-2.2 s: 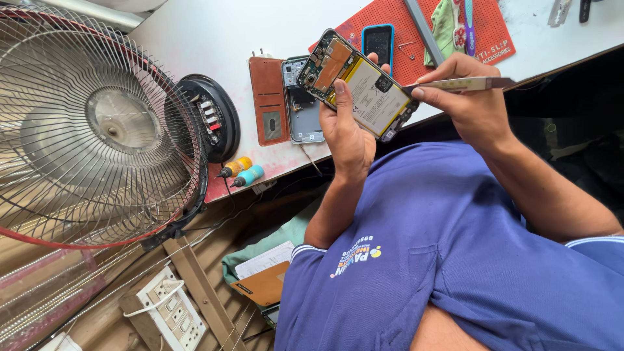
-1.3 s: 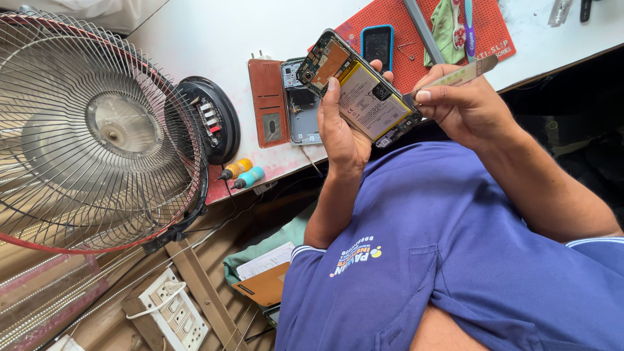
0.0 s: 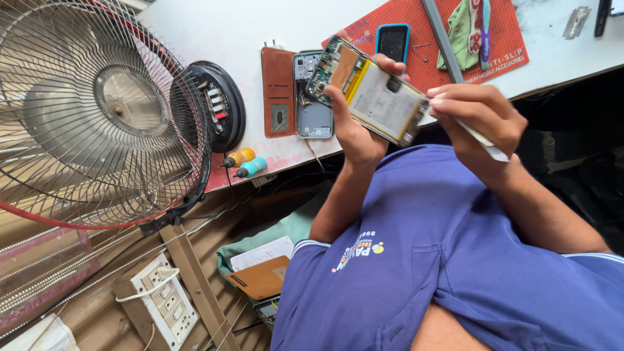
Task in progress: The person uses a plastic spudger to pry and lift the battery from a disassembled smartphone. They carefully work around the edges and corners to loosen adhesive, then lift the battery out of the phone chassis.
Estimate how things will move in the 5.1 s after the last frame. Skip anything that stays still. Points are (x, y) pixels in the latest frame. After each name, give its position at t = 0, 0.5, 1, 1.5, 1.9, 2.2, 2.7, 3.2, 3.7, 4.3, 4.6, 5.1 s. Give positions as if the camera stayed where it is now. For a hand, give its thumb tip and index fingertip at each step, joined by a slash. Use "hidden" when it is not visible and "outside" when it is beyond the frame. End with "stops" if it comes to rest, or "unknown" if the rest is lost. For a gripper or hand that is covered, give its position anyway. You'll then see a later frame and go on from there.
opened smartphone chassis with battery: (369, 91) (368, 91) (371, 86) (368, 90) (373, 86) (387, 90) (374, 101) (373, 125) (360, 136) (379, 156) (376, 155) (372, 148)
flat spudger pry tool: (470, 133) (436, 122) (438, 123) (430, 150) (431, 152) (437, 148) (538, 81) (418, 70) stops
left hand: (322, 89)/(369, 57) (312, 112)/(358, 48) (322, 111)/(362, 46) (327, 113)/(347, 55) (350, 126)/(342, 57) (386, 148)/(346, 74) (362, 167)/(336, 70) (329, 185)/(334, 85) (312, 131)/(366, 94) (341, 145)/(381, 120) (336, 142)/(379, 118) (344, 141)/(373, 112)
right hand: (438, 105)/(445, 100) (392, 130)/(398, 114) (394, 130)/(400, 114) (387, 130)/(395, 120) (408, 133)/(409, 124) (417, 130)/(416, 127) (488, 77)/(522, 55) (427, 89)/(425, 69) (399, 154)/(397, 134) (408, 167)/(412, 157) (408, 161)/(408, 153) (402, 157)/(402, 149)

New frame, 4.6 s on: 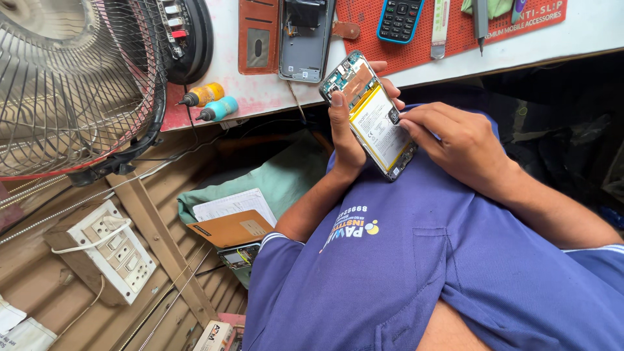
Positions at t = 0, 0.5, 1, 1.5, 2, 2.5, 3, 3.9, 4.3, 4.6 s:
opened smartphone chassis with battery: (371, 115) (369, 107) (375, 102) (379, 95) (393, 84) (389, 96) (383, 94) (381, 112) (359, 92) (369, 91)
left hand: (329, 95)/(380, 71) (339, 96)/(376, 62) (336, 91)/(382, 49) (346, 83)/(388, 40) (398, 95)/(396, 29) (384, 96)/(399, 46) (371, 81)/(391, 39) (371, 106)/(393, 73) (333, 81)/(356, 38) (351, 90)/(366, 37)
right hand: (405, 127)/(406, 117) (400, 122)/(402, 112) (417, 107)/(421, 98) (419, 97)/(418, 94) (411, 79)/(418, 71) (418, 78)/(418, 76) (418, 80)/(414, 74) (423, 67)/(423, 69) (398, 103)/(402, 80) (402, 86)/(404, 78)

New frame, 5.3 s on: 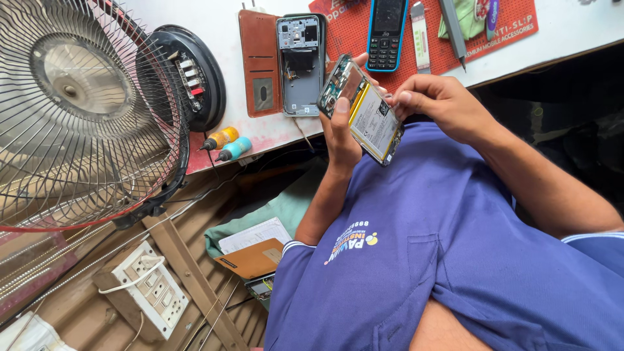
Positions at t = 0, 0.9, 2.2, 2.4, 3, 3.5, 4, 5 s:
opened smartphone chassis with battery: (362, 109) (394, 74) (356, 76) (352, 73) (407, 43) (421, 40) (420, 39) (430, 31)
left hand: (343, 100)/(360, 59) (411, 100)/(409, 104) (381, 96)/(383, 84) (378, 93)/(379, 79) (384, 94)/(354, 49) (395, 92)/(374, 49) (389, 91)/(377, 58) (389, 86)/(380, 59)
right hand: (400, 102)/(395, 103) (422, 72)/(425, 69) (415, 32)/(417, 34) (418, 48)/(417, 39) (435, 62)/(438, 36) (441, 69)/(455, 45) (436, 70)/(452, 41) (445, 65)/(464, 41)

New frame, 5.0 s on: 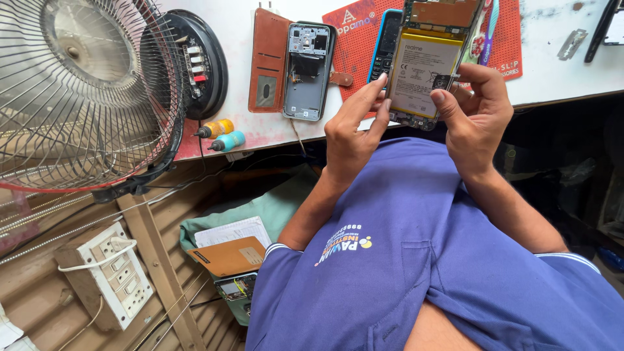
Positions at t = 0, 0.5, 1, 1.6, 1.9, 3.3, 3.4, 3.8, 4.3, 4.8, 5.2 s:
opened smartphone chassis with battery: (429, 60) (429, 64) (422, 69) (457, 52) (442, 54) (414, 148) (415, 147) (419, 142) (423, 147) (430, 150) (427, 141)
left hand: (386, 105)/(381, 77) (393, 95)/(388, 85) (400, 93)/(390, 83) (403, 100)/(385, 66) (392, 97)/(389, 67) (408, 115)/(413, 88) (408, 114)/(411, 86) (415, 124)/(418, 92) (426, 131)/(428, 102) (431, 123)/(438, 98) (421, 111)/(431, 86)
right hand: (438, 93)/(457, 74) (423, 114)/(451, 97) (417, 120)/(445, 105) (453, 88)/(478, 70) (457, 81)/(471, 57) (423, 116)/(425, 106) (424, 115)/(425, 104) (425, 126)/(432, 117) (424, 130)/(441, 127) (440, 121)/(454, 117) (461, 117)/(467, 103)

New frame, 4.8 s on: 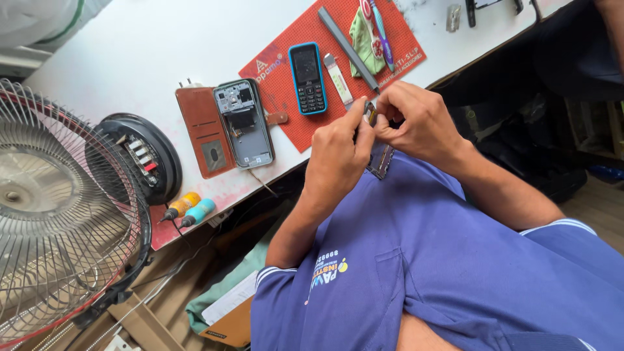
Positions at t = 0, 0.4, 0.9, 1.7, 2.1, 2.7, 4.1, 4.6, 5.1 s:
opened smartphone chassis with battery: (378, 143) (372, 137) (377, 138) (367, 143) (363, 143) (366, 146) (361, 118) (364, 117) (346, 111)
left hand: (368, 121)/(364, 98) (355, 115)/(354, 90) (370, 122)/(362, 93) (356, 113)/(364, 87) (356, 113)/(356, 82) (360, 116)/(359, 91) (360, 131)/(350, 93) (364, 132)/(356, 96) (356, 124)/(340, 102)
right hand: (376, 115)/(386, 108) (392, 105)/(391, 92) (377, 115)/(382, 109) (385, 111)/(384, 106) (371, 116)/(376, 108) (373, 118)/(380, 115) (367, 102)/(371, 95) (368, 93)/(381, 89) (363, 103)/(363, 89)

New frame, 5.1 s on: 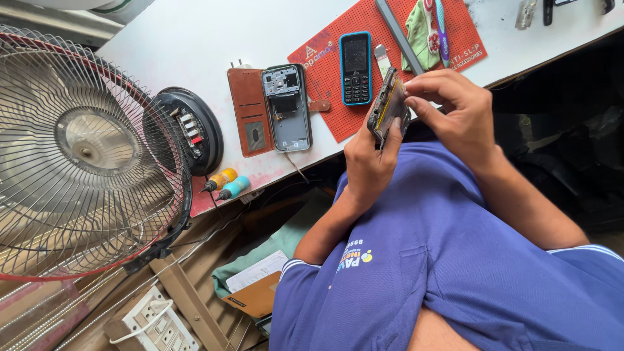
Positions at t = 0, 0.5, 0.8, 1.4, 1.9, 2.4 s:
right hand: (408, 101)/(410, 86) (406, 90)/(418, 89) (412, 88)/(424, 84) (405, 93)/(415, 89) (408, 89)/(415, 82) (400, 87)/(413, 83)

